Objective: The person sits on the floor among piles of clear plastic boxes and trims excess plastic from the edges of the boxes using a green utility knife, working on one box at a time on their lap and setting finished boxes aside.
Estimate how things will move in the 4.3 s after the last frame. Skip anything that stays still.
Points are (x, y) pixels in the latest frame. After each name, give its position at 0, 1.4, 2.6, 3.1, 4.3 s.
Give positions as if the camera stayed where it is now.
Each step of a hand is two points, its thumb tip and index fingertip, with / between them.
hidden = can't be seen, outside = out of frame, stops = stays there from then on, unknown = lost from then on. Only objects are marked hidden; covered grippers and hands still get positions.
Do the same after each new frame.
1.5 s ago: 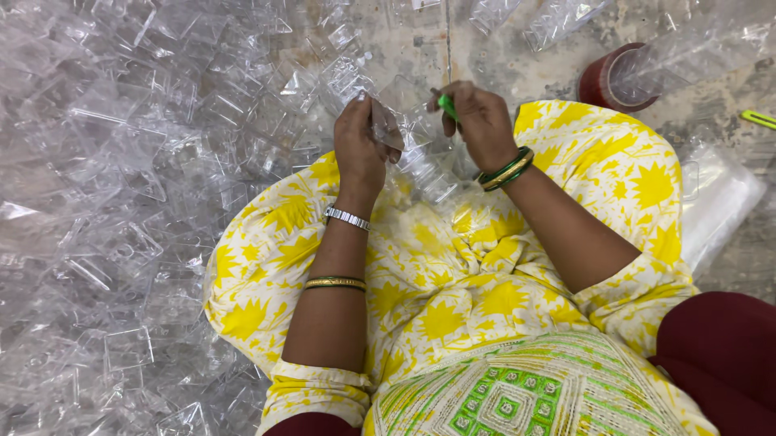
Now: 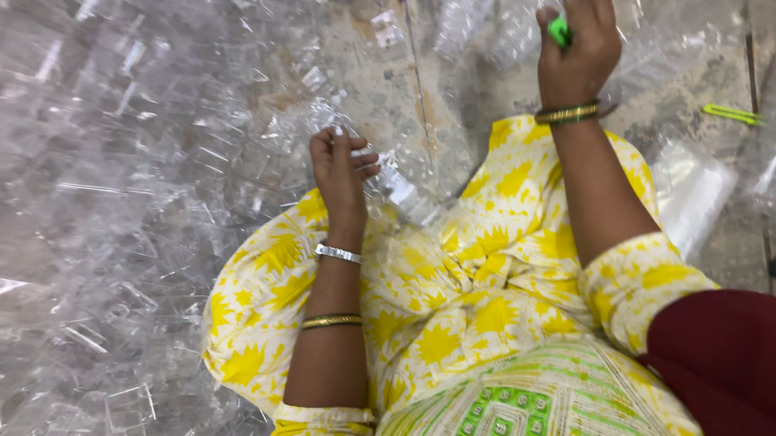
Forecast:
green utility knife: (559, 30) (467, 127) (427, 116) (441, 126) (424, 122)
clear plastic box: hidden (421, 143) (392, 127) (388, 131) (395, 126)
left hand: (339, 132)/(339, 131) (397, 127)/(393, 139) (389, 149)/(368, 107) (397, 155)/(359, 103) (361, 137)/(365, 127)
right hand: (543, 28)/(552, 16) (436, 123)/(432, 123) (426, 106)/(422, 133) (415, 136)/(414, 120) (429, 108)/(418, 130)

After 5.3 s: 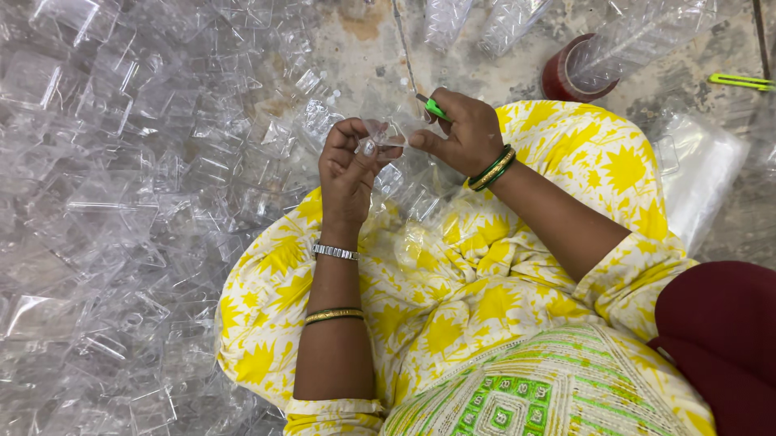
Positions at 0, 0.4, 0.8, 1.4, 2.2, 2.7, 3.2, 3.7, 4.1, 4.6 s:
green utility knife: (436, 110) (451, 121) (448, 104) (473, 100) (465, 127) (464, 128) (465, 127) (470, 119) (463, 126) (463, 127)
clear plastic box: (390, 130) (396, 132) (412, 131) (408, 109) (423, 130) stops
left hand: (371, 143)/(366, 126) (390, 146)/(374, 126) (395, 142)/(390, 124) (402, 140)/(385, 122) (401, 138)/(400, 136) (407, 146)/(401, 149) (408, 143)/(402, 152) (390, 128)/(392, 126) (397, 127)/(404, 137) (413, 137)/(406, 143)
right hand: (407, 142)/(438, 123) (421, 130)/(454, 131) (425, 135)/(451, 116) (434, 107)/(450, 108) (455, 93)/(448, 110) (452, 100)/(449, 112) (453, 97)/(449, 111) (452, 94)/(448, 106) (451, 96)/(444, 112) (449, 98)/(444, 113)

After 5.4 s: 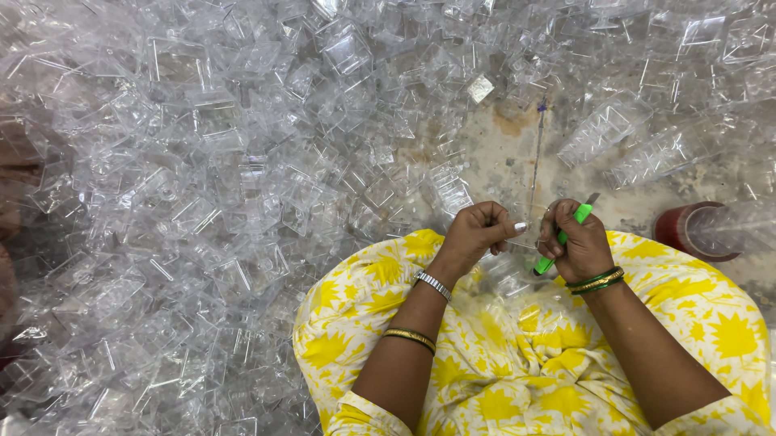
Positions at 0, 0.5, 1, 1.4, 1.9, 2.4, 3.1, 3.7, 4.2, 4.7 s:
green utility knife: (566, 234) (567, 234) (568, 233) (568, 233) (567, 232) (568, 233) (566, 233) (562, 236) (686, 200) (688, 170)
clear plastic box: (526, 226) (526, 224) (527, 226) (527, 223) (527, 223) (529, 222) (526, 223) (523, 226) (639, 184) hidden
left hand: (520, 226)/(504, 229) (517, 222)/(501, 226) (521, 227)/(511, 230) (518, 224)/(506, 225) (516, 222)/(511, 222) (521, 223)/(515, 227) (515, 221)/(516, 221) (500, 217)/(505, 213) (488, 205)/(474, 223) (456, 197)/(458, 204)
right hand: (564, 205)/(554, 216) (566, 204)/(555, 215) (566, 205)/(556, 216) (567, 205)/(557, 215) (565, 205)/(556, 215) (568, 204)/(557, 215) (564, 205)/(553, 212) (555, 208)/(547, 208) (662, 184)/(667, 183) (680, 150)/(689, 159)

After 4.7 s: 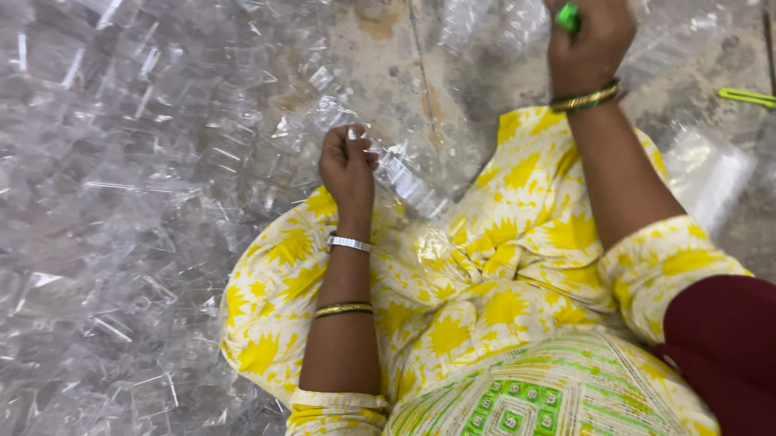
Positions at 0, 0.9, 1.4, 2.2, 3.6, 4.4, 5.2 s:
green utility knife: (566, 17) (415, 74) (472, 116) (492, 118) (465, 143) (465, 146) (464, 151)
clear plastic box: hidden (387, 89) (429, 116) (451, 119) (433, 114) (433, 117) (434, 120)
left hand: (354, 132)/(359, 139) (385, 126)/(381, 125) (411, 113)/(410, 112) (443, 114)/(439, 122) (419, 128)/(424, 134) (420, 133)/(422, 140) (420, 136)/(422, 144)
right hand: outside/(564, 5) (386, 49)/(378, 48) (451, 96)/(445, 98) (472, 90)/(461, 97) (461, 133)/(433, 130) (463, 139)/(432, 135) (460, 142)/(432, 141)

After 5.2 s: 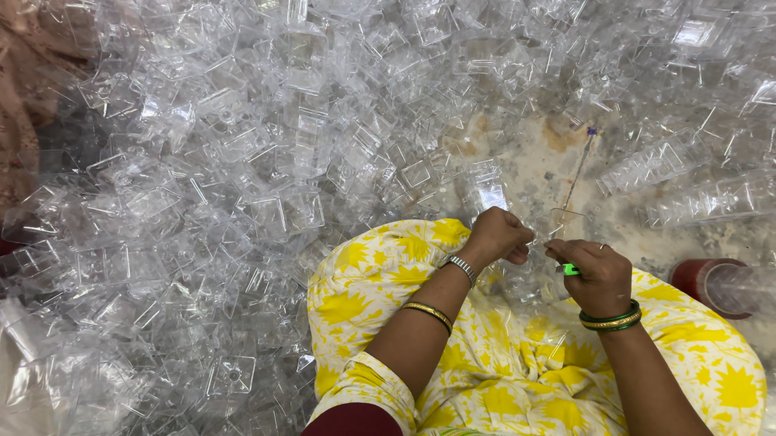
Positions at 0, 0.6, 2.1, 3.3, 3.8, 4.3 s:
green utility knife: (570, 269) (575, 266) (618, 252) (772, 309) hidden hidden
clear plastic box: (555, 230) (558, 229) (554, 219) (710, 277) hidden hidden
left hand: (531, 234)/(527, 242) (532, 229)/(526, 238) (531, 198)/(541, 213) (505, 199)/(506, 191) (500, 209)/(498, 199) (500, 211)/(495, 214)
right hand: (570, 260)/(549, 243) (571, 256)/(553, 239) (576, 234)/(579, 227) (744, 283)/(753, 296) unknown

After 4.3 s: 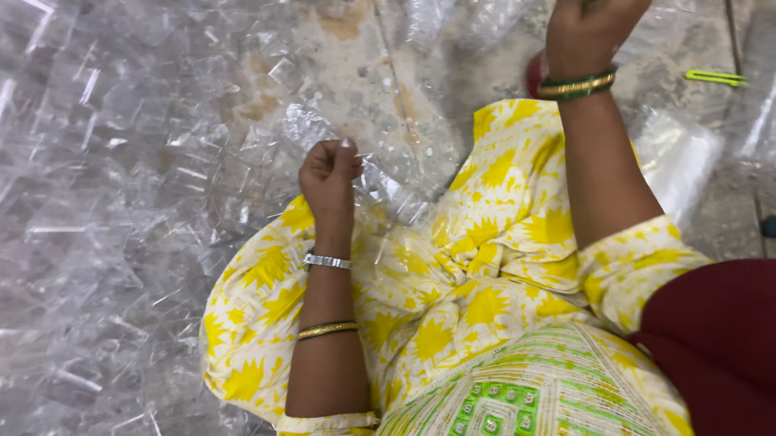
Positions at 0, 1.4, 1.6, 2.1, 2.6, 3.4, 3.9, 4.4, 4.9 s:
green utility knife: hidden (418, 122) (420, 114) (411, 129) (386, 116) (379, 143) (408, 136) (471, 44) outside
clear plastic box: hidden (381, 158) (380, 152) (346, 149) (366, 146) (349, 158) (358, 143) (427, 45) (443, 4)
left hand: (347, 141)/(348, 145) (347, 120)/(383, 131) (344, 128)/(380, 138) (300, 138)/(320, 139) (328, 130)/(357, 140) (298, 141)/(317, 143) (313, 132)/(321, 142) (348, 130)/(333, 126) (349, 140)/(338, 128)

